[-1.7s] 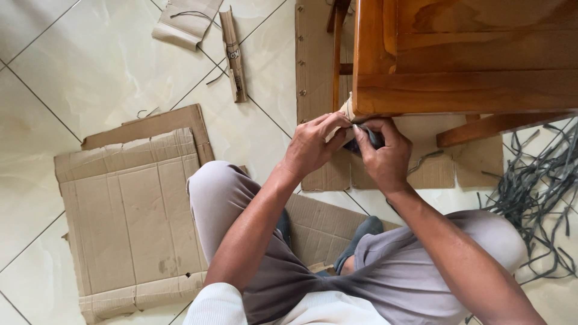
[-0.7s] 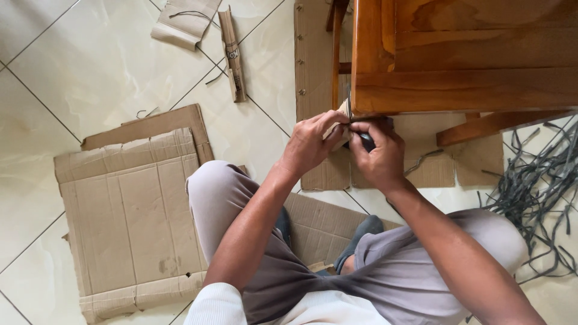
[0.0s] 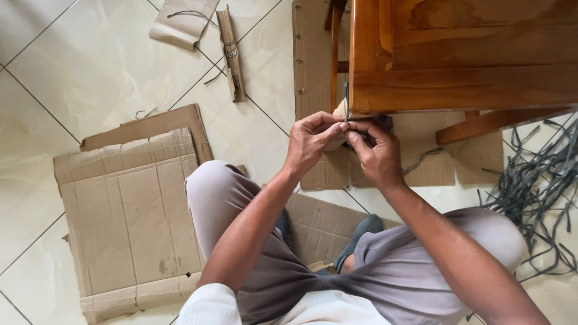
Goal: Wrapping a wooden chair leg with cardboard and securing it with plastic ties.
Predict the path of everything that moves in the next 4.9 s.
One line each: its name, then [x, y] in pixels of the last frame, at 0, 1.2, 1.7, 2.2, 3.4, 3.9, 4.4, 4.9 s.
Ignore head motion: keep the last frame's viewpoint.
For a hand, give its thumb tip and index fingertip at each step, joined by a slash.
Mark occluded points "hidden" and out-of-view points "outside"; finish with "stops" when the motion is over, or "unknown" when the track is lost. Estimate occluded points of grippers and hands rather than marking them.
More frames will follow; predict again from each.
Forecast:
dark plastic tie: [348, 112] [349, 128] [348, 129] [348, 124] [357, 120] stops
left hand: [341, 125]/[343, 121] [341, 107]/[340, 111] [338, 113]/[341, 108] [347, 128]/[339, 124] [361, 171]/[352, 169] [355, 207]/[352, 201] stops
right hand: [349, 134]/[347, 128] [357, 147]/[360, 144] [347, 148]/[351, 145] [349, 152]/[346, 146] [376, 200]/[381, 191] [385, 204]/[388, 192] [388, 189]/[387, 183] [381, 193]/[382, 184]

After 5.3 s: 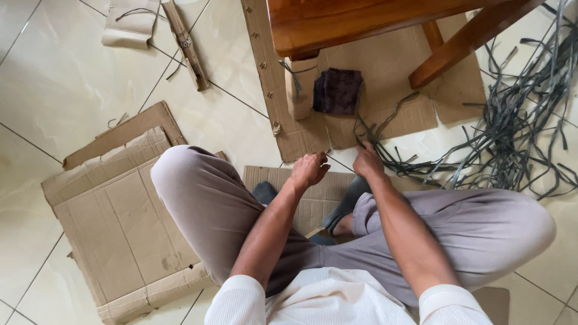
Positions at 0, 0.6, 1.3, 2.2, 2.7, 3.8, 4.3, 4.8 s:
dark plastic tie: [366, 145] [342, 142] [319, 131] [327, 91] [322, 68] [284, 70] [287, 109] [281, 100]
left hand: [328, 166]/[324, 161] [329, 136]/[328, 135] [302, 121]/[304, 124] [314, 83]/[274, 54] [313, 81]/[287, 58] [263, 77]/[269, 74] [272, 103]/[272, 101] [278, 111]/[272, 109]
right hand: [360, 157]/[357, 146] [339, 139]/[339, 135] [332, 135]/[333, 139] [333, 101]/[334, 105] [326, 55]/[327, 64] [325, 68]/[329, 72] [303, 104]/[300, 106] [290, 102]/[284, 102]

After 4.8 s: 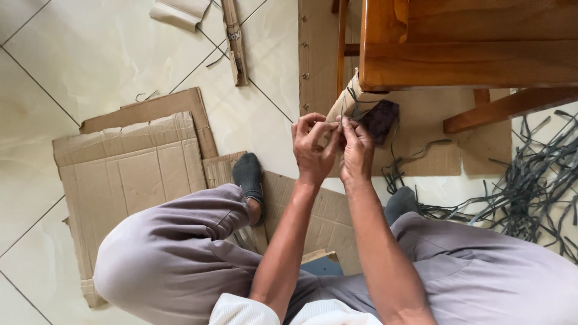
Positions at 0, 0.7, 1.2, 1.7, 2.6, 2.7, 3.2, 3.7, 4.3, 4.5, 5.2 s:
dark plastic tie: [341, 117] [340, 114] [337, 114] [337, 112] [337, 113] [337, 111] [344, 111] [333, 114] [336, 110] [335, 107] [343, 108]
left hand: [338, 128]/[334, 125] [333, 125]/[333, 119] [329, 121]/[329, 121] [332, 123]/[332, 119] [314, 108]/[331, 110] [325, 106]/[336, 111] [334, 112]/[337, 112] [324, 113]/[322, 108] [328, 110]/[329, 112] [323, 101]/[324, 103] [322, 93]/[321, 95]
right hand: [346, 121]/[340, 120] [343, 119]/[339, 121] [340, 120]/[340, 119] [340, 116]/[341, 110] [339, 119]/[341, 116] [338, 118]/[340, 115] [344, 117]/[350, 117] [335, 121]/[335, 116] [339, 118]/[341, 118] [344, 116]/[347, 119] [351, 117]/[354, 118]

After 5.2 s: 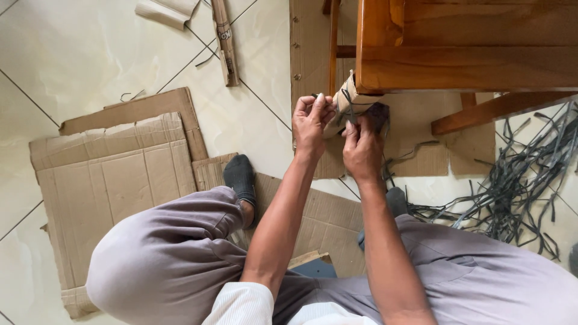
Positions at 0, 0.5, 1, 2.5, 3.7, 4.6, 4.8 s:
left hand: [319, 97]/[318, 100] [318, 99]/[317, 101] [317, 105]/[316, 109] [327, 125]/[326, 123] [335, 117]/[334, 113] stops
right hand: [349, 123]/[351, 124] [344, 125]/[344, 123] [347, 128]/[342, 123] [342, 125]/[339, 118] stops

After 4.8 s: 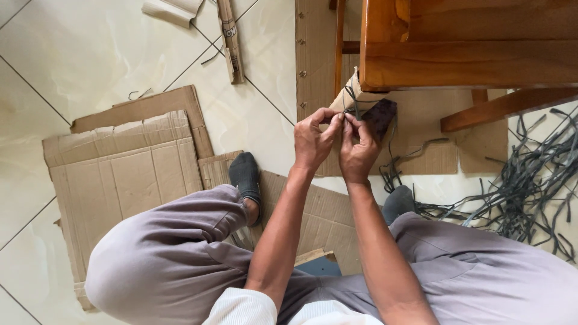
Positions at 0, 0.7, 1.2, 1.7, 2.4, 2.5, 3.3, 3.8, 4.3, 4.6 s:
right hand: [346, 120]/[347, 116] [342, 121]/[343, 116] [345, 120]/[348, 118] [346, 120]/[349, 119] [346, 121]/[347, 115] [347, 121]/[348, 116] [346, 122]/[346, 118] [346, 123]/[347, 119] [346, 123]/[350, 125] [347, 127]/[350, 128]

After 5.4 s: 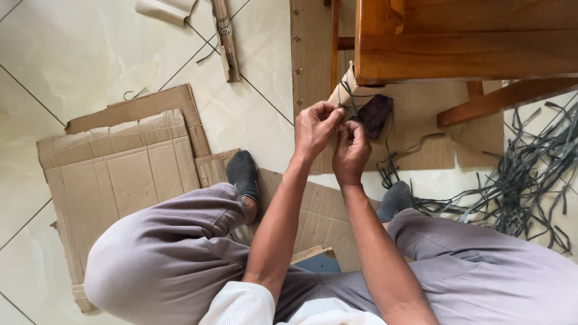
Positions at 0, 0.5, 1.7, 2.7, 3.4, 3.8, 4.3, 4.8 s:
dark plastic tie: [418, 144] [418, 144] [418, 144] [418, 144] [420, 139] [438, 126] [409, 132] [379, 107]
left hand: [340, 109]/[339, 112] [343, 108]/[338, 111] [370, 107]/[361, 87] [354, 115]/[347, 89] [352, 131]/[322, 102] [360, 151]/[357, 143] [385, 143]/[386, 140] [332, 124]/[331, 122]
right hand: [341, 125]/[344, 127] [339, 130]/[341, 129] [376, 107]/[375, 95] [390, 167]/[394, 164] [398, 158]/[402, 149] [445, 137]/[445, 133] [421, 137]/[419, 130] [399, 126]/[397, 130]

